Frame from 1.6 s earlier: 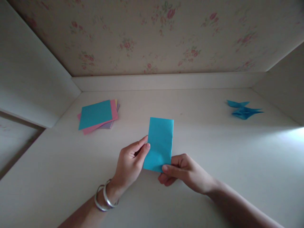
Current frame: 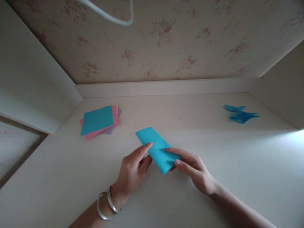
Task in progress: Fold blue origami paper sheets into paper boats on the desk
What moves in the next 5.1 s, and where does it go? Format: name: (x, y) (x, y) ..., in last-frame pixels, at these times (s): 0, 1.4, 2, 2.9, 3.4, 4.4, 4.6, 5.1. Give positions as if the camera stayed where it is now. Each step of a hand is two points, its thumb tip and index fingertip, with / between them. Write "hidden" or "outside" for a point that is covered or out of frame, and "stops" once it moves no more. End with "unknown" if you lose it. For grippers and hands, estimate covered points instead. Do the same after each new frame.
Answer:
folded blue origami paper: (158, 149) (165, 149) (164, 156) (164, 154) (166, 153) (167, 152) stops
left hand: (148, 157)/(155, 146) (155, 155)/(152, 145) (155, 156)/(156, 147) (153, 154)/(154, 146) (155, 155)/(155, 147) stops
right hand: (174, 161)/(164, 153) (174, 155)/(175, 164) (173, 154)/(172, 151) (175, 146)/(169, 156) (176, 147)/(174, 163) (167, 157)/(166, 174) (166, 158)/(163, 175) (162, 164)/(163, 177)

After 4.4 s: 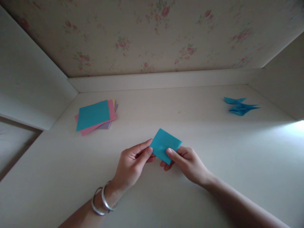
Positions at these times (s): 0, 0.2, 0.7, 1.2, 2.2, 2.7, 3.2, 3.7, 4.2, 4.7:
folded blue origami paper: (165, 146) (166, 145) (166, 144) (169, 149) (173, 148) (173, 154) (174, 153) (164, 168) (163, 136) (154, 146)
left hand: (153, 149)/(153, 140) (152, 148)/(152, 140) (153, 150)/(154, 141) (154, 150)/(156, 144) (157, 156)/(159, 147) (157, 160)/(160, 154) (158, 160)/(163, 157) (143, 146)/(149, 147) (142, 144)/(143, 140) (150, 151)/(152, 140)
right hand: (166, 150)/(164, 167) (164, 151)/(161, 168) (160, 158)/(161, 170) (166, 152)/(160, 157) (185, 143)/(167, 135) unknown

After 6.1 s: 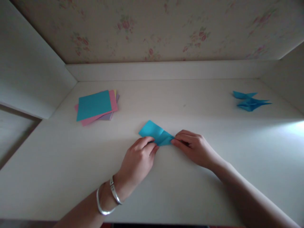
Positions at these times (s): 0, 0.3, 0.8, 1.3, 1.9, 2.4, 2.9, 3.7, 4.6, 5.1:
left hand: (156, 147)/(158, 149) (156, 144)/(157, 147) (156, 144)/(157, 146) (156, 143)/(156, 145) (155, 142)/(156, 145) (155, 141)/(156, 144) (156, 140)/(157, 143) (161, 148)/(162, 139) stops
right hand: (173, 140)/(173, 146) (173, 138)/(174, 143) (173, 137)/(178, 146) (173, 135)/(177, 144) (173, 135)/(178, 144) (174, 134)/(178, 143) (174, 134)/(179, 143) (174, 134)/(176, 138) (165, 139)/(175, 134) (180, 137)/(187, 134)

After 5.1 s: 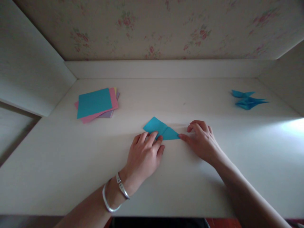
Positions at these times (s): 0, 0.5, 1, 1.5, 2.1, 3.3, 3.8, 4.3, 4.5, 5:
folded blue origami paper: (161, 130) (164, 136) (163, 135) (162, 129) (167, 141) (168, 133) (169, 133) (168, 134) stops
left hand: (163, 146)/(163, 138) (163, 146)/(163, 145) (164, 148)/(162, 142) (156, 138)/(157, 140) (158, 135)/(159, 133) (165, 143)/(164, 134) (168, 141)/(167, 138) (168, 142)/(164, 141) (166, 142)/(164, 142) (161, 139)/(158, 131)
right hand: (180, 134)/(187, 132) (184, 128)/(183, 131) (171, 144)/(169, 136) (190, 127)/(191, 125) (174, 156)/(169, 152) (178, 136)/(181, 140) (179, 136)/(184, 142) (179, 136)/(184, 143) (178, 137)/(183, 142) (176, 134)/(175, 136)

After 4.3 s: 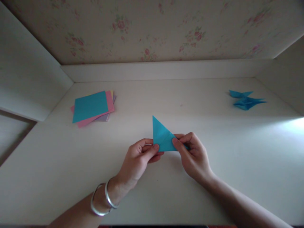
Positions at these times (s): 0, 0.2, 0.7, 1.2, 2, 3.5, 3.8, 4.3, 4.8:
left hand: (162, 146)/(160, 145) (161, 146)/(159, 146) (156, 143)/(154, 134) (157, 143)/(157, 141) (157, 147)/(159, 144) (157, 144)/(155, 144) (158, 143)/(152, 136) (158, 141)/(155, 136) (160, 144)/(161, 147)
right hand: (174, 139)/(180, 146) (173, 140)/(178, 145) (171, 137)/(171, 139) (168, 143)/(170, 135) (173, 142)/(172, 146) (173, 137)/(175, 135) (173, 139)/(173, 135) (173, 139)/(171, 135) (172, 138)/(170, 135)

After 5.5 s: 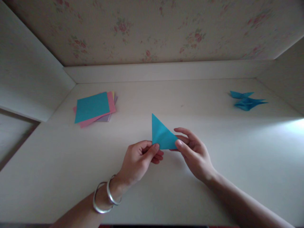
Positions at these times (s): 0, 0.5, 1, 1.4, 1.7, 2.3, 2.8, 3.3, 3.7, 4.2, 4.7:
folded blue origami paper: (163, 136) (168, 142) (167, 141) (167, 141) (167, 140) (163, 137) (165, 138) (175, 151) (174, 148) (171, 147) (165, 148)
left hand: (160, 143)/(162, 152) (164, 153)/(166, 166) (165, 150)/(168, 160) (165, 152)/(170, 161) (165, 153)/(167, 162) (162, 147)/(164, 158) (166, 150)/(167, 159) (168, 151)/(168, 162) (165, 147)/(165, 158) (160, 141)/(161, 155) (159, 142)/(159, 135)
right hand: (176, 140)/(173, 131) (164, 152)/(152, 156) (168, 145)/(168, 158) (169, 142)/(171, 159) (171, 139)/(170, 157) (178, 139)/(167, 161) (179, 138)/(175, 153) (190, 126)/(172, 128) (182, 144)/(164, 143) (178, 143)/(164, 145) (169, 147)/(161, 136)

